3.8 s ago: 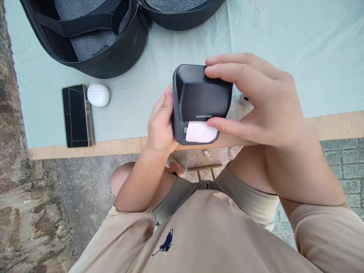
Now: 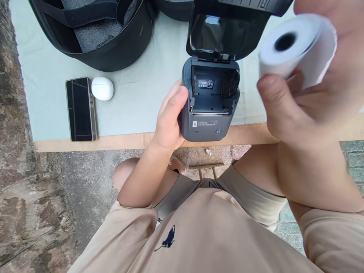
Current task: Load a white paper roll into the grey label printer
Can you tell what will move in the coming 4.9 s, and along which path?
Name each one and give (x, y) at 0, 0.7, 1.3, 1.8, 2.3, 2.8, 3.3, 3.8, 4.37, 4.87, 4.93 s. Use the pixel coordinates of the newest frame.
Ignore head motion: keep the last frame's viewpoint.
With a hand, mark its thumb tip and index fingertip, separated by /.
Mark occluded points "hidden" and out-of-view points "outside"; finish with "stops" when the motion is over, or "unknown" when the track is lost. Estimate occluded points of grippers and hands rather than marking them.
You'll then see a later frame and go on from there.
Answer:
thick white paper roll: (247, 71) (202, 93) (210, 98) (215, 102) (214, 105) (216, 111) (215, 126) (216, 129) stops
left hand: (186, 83)/(205, 80) (193, 91)/(199, 82) (202, 114)/(198, 84) (205, 119)/(197, 78) (207, 126)/(195, 82) (208, 136)/(199, 83) (207, 137)/(199, 83) (208, 138)/(201, 80) (200, 108)/(199, 73) (181, 78)/(199, 68) (177, 79)/(201, 66)

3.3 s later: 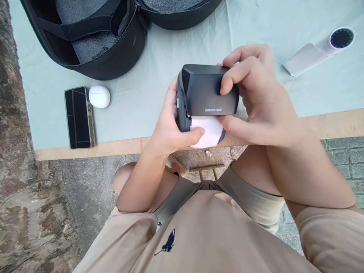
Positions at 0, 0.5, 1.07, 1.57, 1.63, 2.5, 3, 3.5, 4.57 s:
thick white paper roll: (207, 130) (208, 132) (204, 136) (204, 135) (204, 134) (205, 114) (202, 107) (313, 27) (256, 72)
left hand: (202, 140)/(191, 88) (202, 142)/(193, 86) (190, 113)/(190, 79) (171, 87)/(189, 75) (168, 86)/(191, 73) (181, 92)/(190, 72) (180, 90)/(196, 78) (179, 91)/(192, 74) (179, 91)/(190, 74)
right hand: (222, 119)/(222, 97) (218, 115)/(219, 87) (211, 121)/(207, 72) (210, 116)/(206, 70) (213, 112)/(207, 69) (230, 89)/(253, 56) (211, 100)/(209, 89) (320, 31)/(280, 34) unknown

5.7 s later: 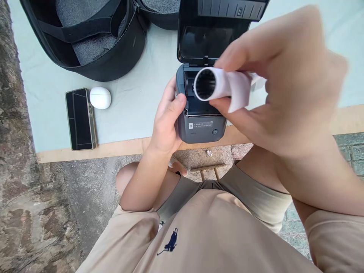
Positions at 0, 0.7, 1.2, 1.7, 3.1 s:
thin white paper roll with wide core: (223, 86) (200, 103) (207, 105) (210, 127) (204, 137)
left hand: (185, 100)/(192, 75) (194, 106)/(194, 81) (201, 124)/(188, 76) (201, 133)/(189, 79) (168, 87)/(196, 86)
right hand: (226, 93)/(215, 79) (204, 131)/(203, 122) (217, 116)/(221, 92) (234, 98)/(232, 51) (211, 123)/(208, 74)

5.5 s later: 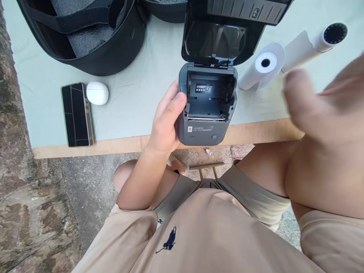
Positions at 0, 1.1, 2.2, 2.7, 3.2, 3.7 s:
thick white paper roll: (261, 67) (252, 87) (203, 102) (208, 103) (209, 109) (211, 120)
left hand: (183, 87)/(202, 75) (184, 89)/(200, 81) (190, 99)/(199, 85) (203, 130)/(190, 69) (201, 130)/(189, 71) (204, 139)/(187, 70)
right hand: (260, 89)/(304, 7) (226, 107)/(235, 80) (210, 120)/(209, 122) (211, 120)/(213, 97) (209, 129)/(213, 92) (242, 90)/(229, 69)

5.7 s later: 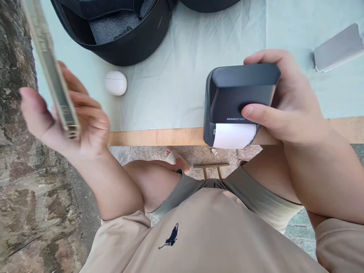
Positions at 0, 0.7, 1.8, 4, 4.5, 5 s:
smartphone in clear case: (51, 67) (154, 78) (159, 78) (123, 84) (140, 93) (152, 100)
left hand: (16, 122)/(69, 67) (169, 112)/(146, 65) (137, 100)/(149, 60) outside/(118, 44) unknown

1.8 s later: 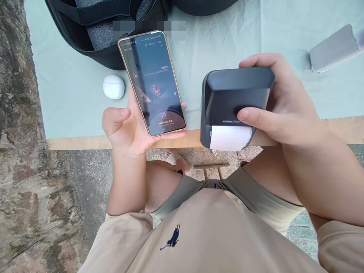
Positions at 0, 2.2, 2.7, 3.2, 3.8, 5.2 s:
smartphone in clear case: (154, 83) (119, 90) (135, 98) (148, 104) (154, 105) (154, 105)
left hand: (132, 105)/(145, 65) outside/(113, 51) unknown

